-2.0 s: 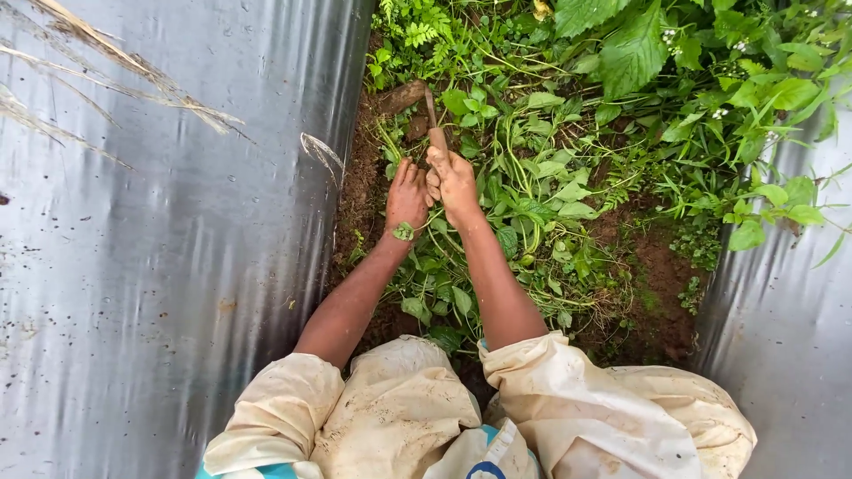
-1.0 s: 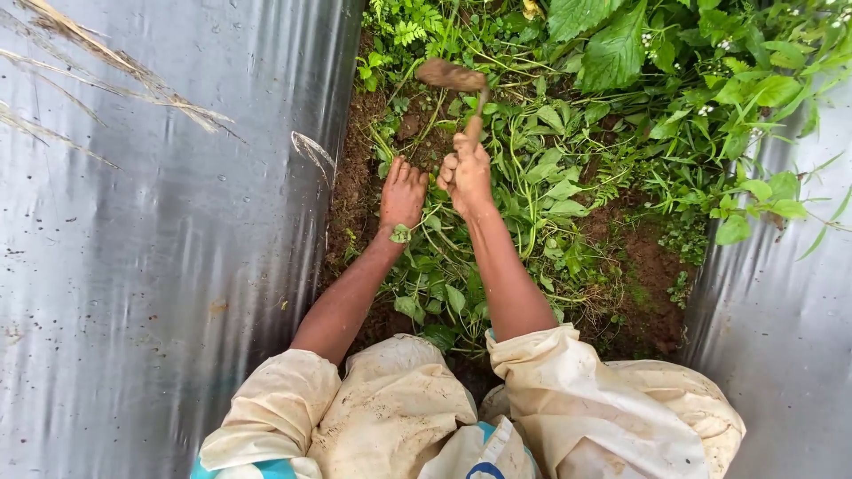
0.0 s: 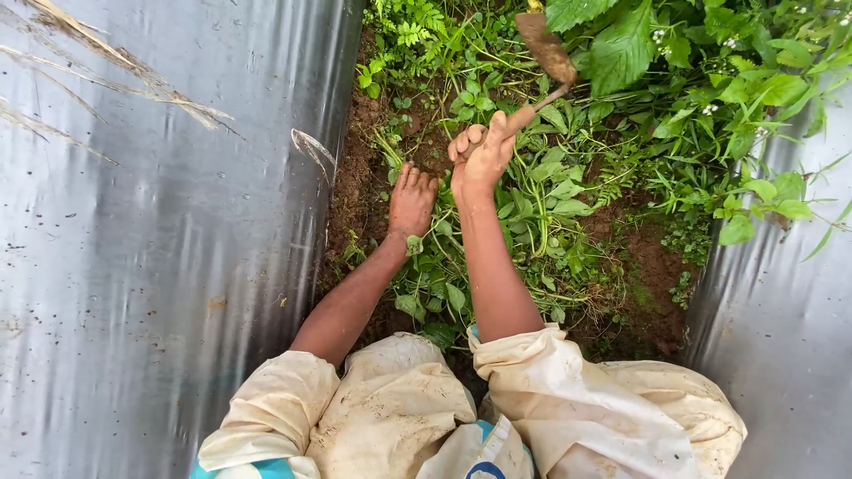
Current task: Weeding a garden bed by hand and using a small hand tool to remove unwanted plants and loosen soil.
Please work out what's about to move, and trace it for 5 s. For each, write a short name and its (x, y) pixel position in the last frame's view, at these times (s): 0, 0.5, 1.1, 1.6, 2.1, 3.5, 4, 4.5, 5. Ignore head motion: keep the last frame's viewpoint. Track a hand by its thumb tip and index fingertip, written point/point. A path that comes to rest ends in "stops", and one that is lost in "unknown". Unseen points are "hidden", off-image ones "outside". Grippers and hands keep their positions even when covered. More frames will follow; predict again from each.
small hand hoe with wooden handle: (539, 105) (483, 109) (493, 114) (418, 133) (485, 113) (758, 142) (721, 141) (575, 166) (564, 175)
pile of cut green weeds: (519, 229) (519, 229) (519, 229) (519, 229) (512, 241) (517, 281) (501, 264) (498, 297) (498, 297)
left hand: (429, 193)/(431, 187) (433, 197)/(436, 191) (429, 203)/(431, 198) (433, 206)/(433, 200) (460, 254)/(468, 246) (512, 266)/(494, 274) (505, 328)/(527, 290) (439, 194)/(467, 159) (446, 145)/(444, 142)
right hand: (494, 114)/(485, 121) (455, 139)/(457, 145) (454, 134)/(457, 144) (431, 153)/(434, 158) (465, 134)/(461, 142) (694, 181)/(679, 190) (666, 178)/(649, 181) (554, 189)/(552, 194) (545, 194)/(547, 198)

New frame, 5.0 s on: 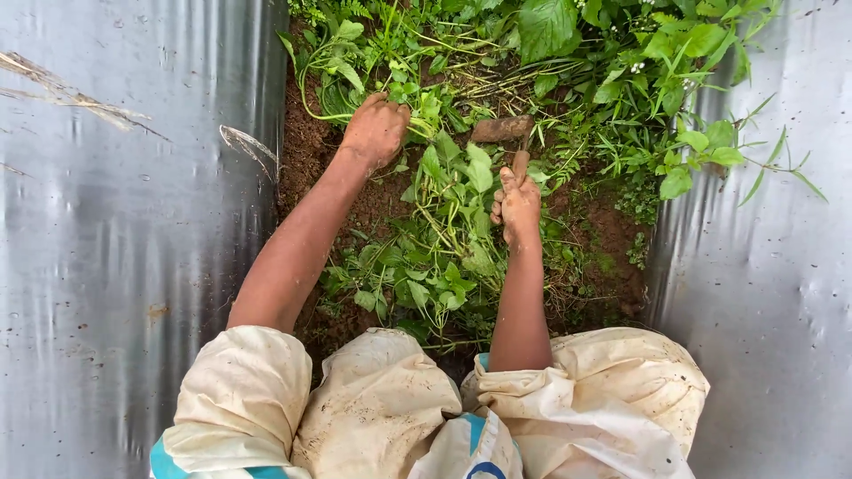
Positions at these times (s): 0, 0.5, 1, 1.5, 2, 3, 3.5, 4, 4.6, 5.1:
small hand hoe with wooden handle: (522, 148) (536, 136) (480, 166) (530, 147) (529, 166) (523, 166) (518, 169) (520, 165) (525, 111) (557, 93)
bunch of long-stemmed leafy weeds: hidden hidden hidden hidden (551, 69) (551, 69) (574, 83) (519, 24) outside outside
pile of cut green weeds: (433, 253) (433, 253) (434, 281) (439, 272) (431, 248) stops
broad-leaved weed with pale stems: (349, 87) (407, 190) (379, 240) (369, 238) hidden hidden hidden hidden hidden hidden
left hand: (402, 130)/(400, 128) (480, 242)/(470, 227) (471, 272)/(456, 250) (462, 284)/(465, 242) (465, 137)/(463, 101) (497, 106)/(503, 98) (504, 117)/(500, 103) (485, 66)/(482, 73) (458, 50)/(457, 54) (411, 41)/(388, 42)
right hand: (505, 168)/(509, 173) (517, 159)/(523, 166) (482, 185)/(484, 197) (515, 171)/(512, 187) (512, 189)/(509, 206) (504, 189)/(505, 206) (500, 193)/(501, 208) (507, 185)/(504, 200) (516, 137)/(510, 136) (529, 103)/(524, 110)

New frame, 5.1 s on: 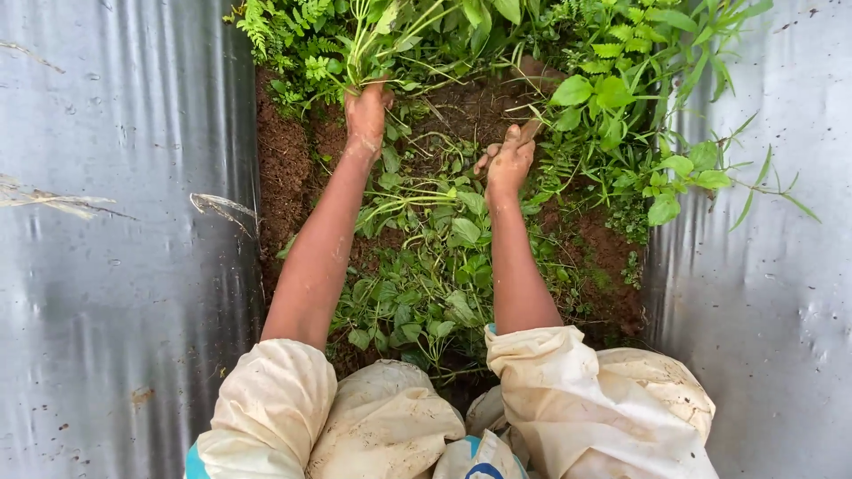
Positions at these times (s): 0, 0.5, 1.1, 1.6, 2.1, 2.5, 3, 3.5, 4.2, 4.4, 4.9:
small hand hoe with wooden handle: (537, 117) (464, 142) (438, 118) (444, 109) (411, 133) (419, 127) (430, 125) (410, 151) (475, 138) (525, 160) (457, 143)
bunch of long-stemmed leafy weeds: (389, 33) (384, 34) (385, 51) (383, 56) (377, 64) (376, 72) (385, 77) (377, 69) (382, 84) stops
left hand: (384, 80)/(361, 79) (374, 93)/(365, 96) (372, 119)/(361, 121) (370, 135)/(355, 136) (369, 147)/(354, 140) (375, 151)/(352, 145) (375, 152)/(356, 145) (364, 143)/(355, 151) (373, 160)/(367, 171) (376, 152)/(367, 174) (375, 157)/(361, 164)
right hand: (509, 130)/(505, 136) (462, 159)/(462, 164) (436, 147)/(439, 145) (431, 147)/(432, 145) (404, 154)/(409, 171) (415, 146)/(413, 164) (433, 146)/(434, 159) (408, 185)/(407, 191) (456, 169)/(444, 183) (479, 165)/(464, 172) (451, 169)/(437, 180)

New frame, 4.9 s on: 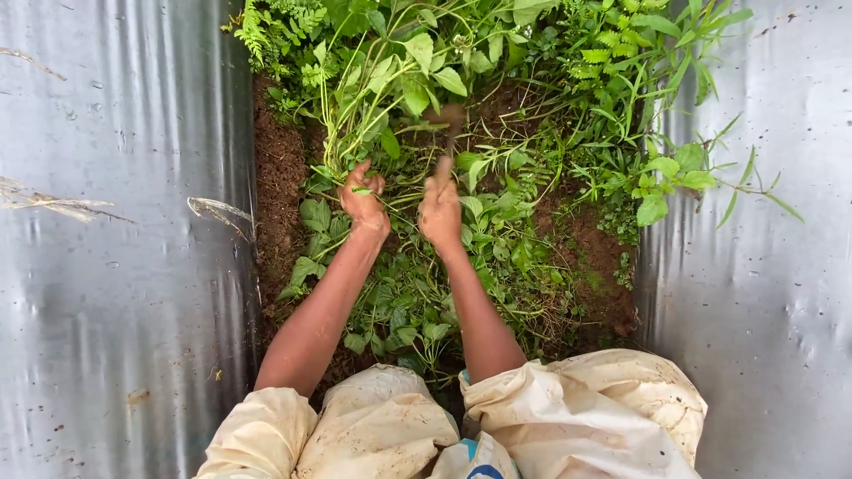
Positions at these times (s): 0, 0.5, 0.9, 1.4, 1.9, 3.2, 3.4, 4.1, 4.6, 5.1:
small hand hoe with wooden handle: (447, 152) (438, 160) (480, 148) (424, 178) (596, 168) (483, 227) (484, 227) (511, 152) (478, 200) (525, 156)
bunch of long-stemmed leafy weeds: (377, 96) (376, 99) (374, 104) (378, 121) (361, 108) (455, 298) stops
pile of cut green weeds: (410, 282) (410, 282) (410, 282) (410, 282) (410, 282) (410, 282) (410, 282) (429, 289) stops
left hand: (369, 166)/(355, 174) (367, 168)/(355, 178) (367, 172)/(355, 183) (363, 182)/(352, 179) (345, 162)/(327, 166) (468, 328)/(467, 283) (466, 215)/(461, 170) (448, 260)/(439, 248) (450, 245)/(440, 198) (452, 255)/(439, 219)
right hand: (442, 178)/(428, 189) (439, 183)/(430, 194) (451, 175)/(449, 177) (432, 186)/(425, 195) (562, 192)/(545, 202) (485, 241)/(484, 253) (484, 247)/(492, 242) (502, 167)/(486, 182) (479, 221)/(475, 241) (517, 170)/(504, 184)

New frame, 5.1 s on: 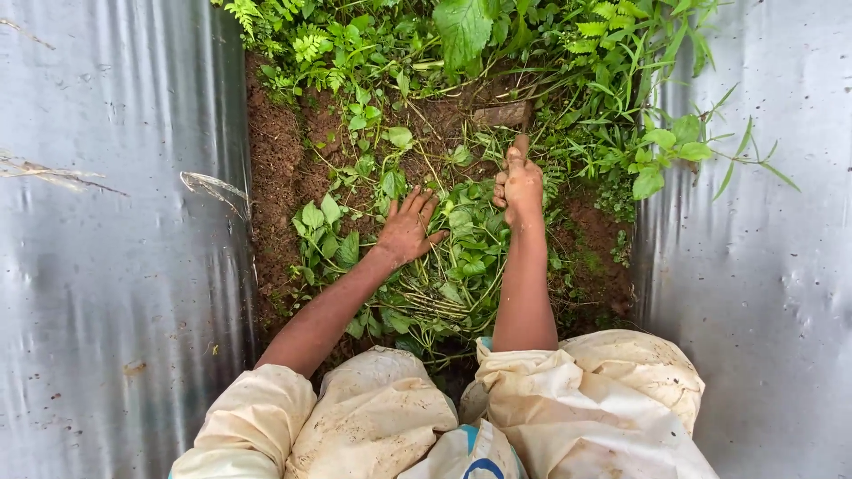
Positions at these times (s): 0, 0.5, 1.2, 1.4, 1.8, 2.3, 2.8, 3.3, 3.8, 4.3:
small hand hoe with wooden handle: (523, 133) (508, 134) (507, 146) (529, 132) (486, 176) (545, 145) (539, 133) (512, 149) (478, 192) (480, 114)
left hand: (450, 236)/(438, 200) (449, 234)/(438, 201) (450, 234)/(438, 201) (450, 236)/(437, 204) (449, 231)/(450, 175) (445, 237)/(452, 195) (446, 238)/(452, 196) (445, 237)/(451, 195) (447, 232)/(459, 183) (445, 236)/(447, 194)
right hand: (515, 148)/(503, 163) (507, 148)/(500, 166) (497, 158)/(493, 177) (508, 149)/(494, 163) (479, 198)/(474, 215) (528, 161)/(513, 176) (533, 150)/(521, 165) (511, 162)/(499, 179) (475, 206)/(479, 229) (472, 141)/(463, 160)

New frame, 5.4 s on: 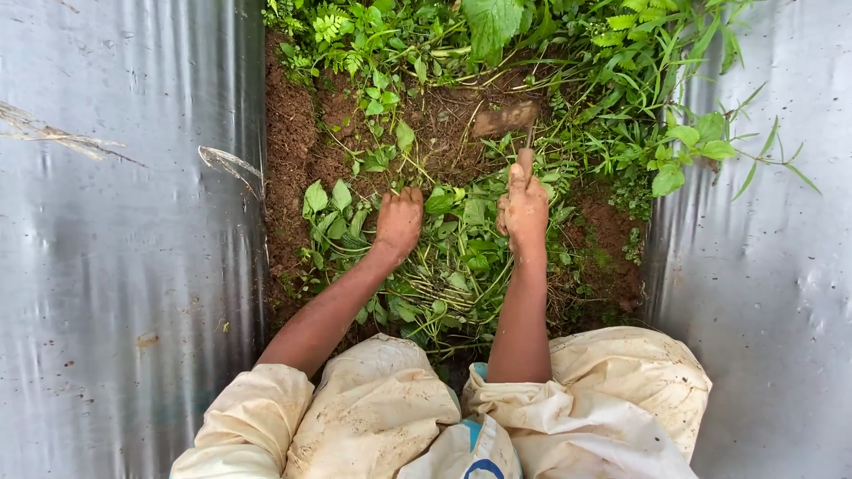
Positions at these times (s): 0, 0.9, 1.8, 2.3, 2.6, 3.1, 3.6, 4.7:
small hand hoe with wooden handle: (527, 145) (483, 202) (505, 196) (556, 113) (484, 140) (496, 126) (493, 112) (470, 126)
pile of cut green weeds: (431, 261) (436, 282) (445, 266) (434, 268) (427, 254) stops
left hand: (424, 221)/(412, 193) (435, 259)/(443, 262) (492, 222)/(477, 182) (482, 246)/(460, 238) (463, 185)/(456, 195) (398, 136)/(408, 109) (388, 163)/(388, 166) (406, 185)/(393, 172)
right hand: (515, 167)/(504, 188) (484, 215)/(496, 239) (501, 215)/(506, 236) (538, 139)/(518, 156) (484, 153)/(481, 176) (492, 145)/(486, 167) (477, 133)/(463, 147) (465, 148)/(456, 166)

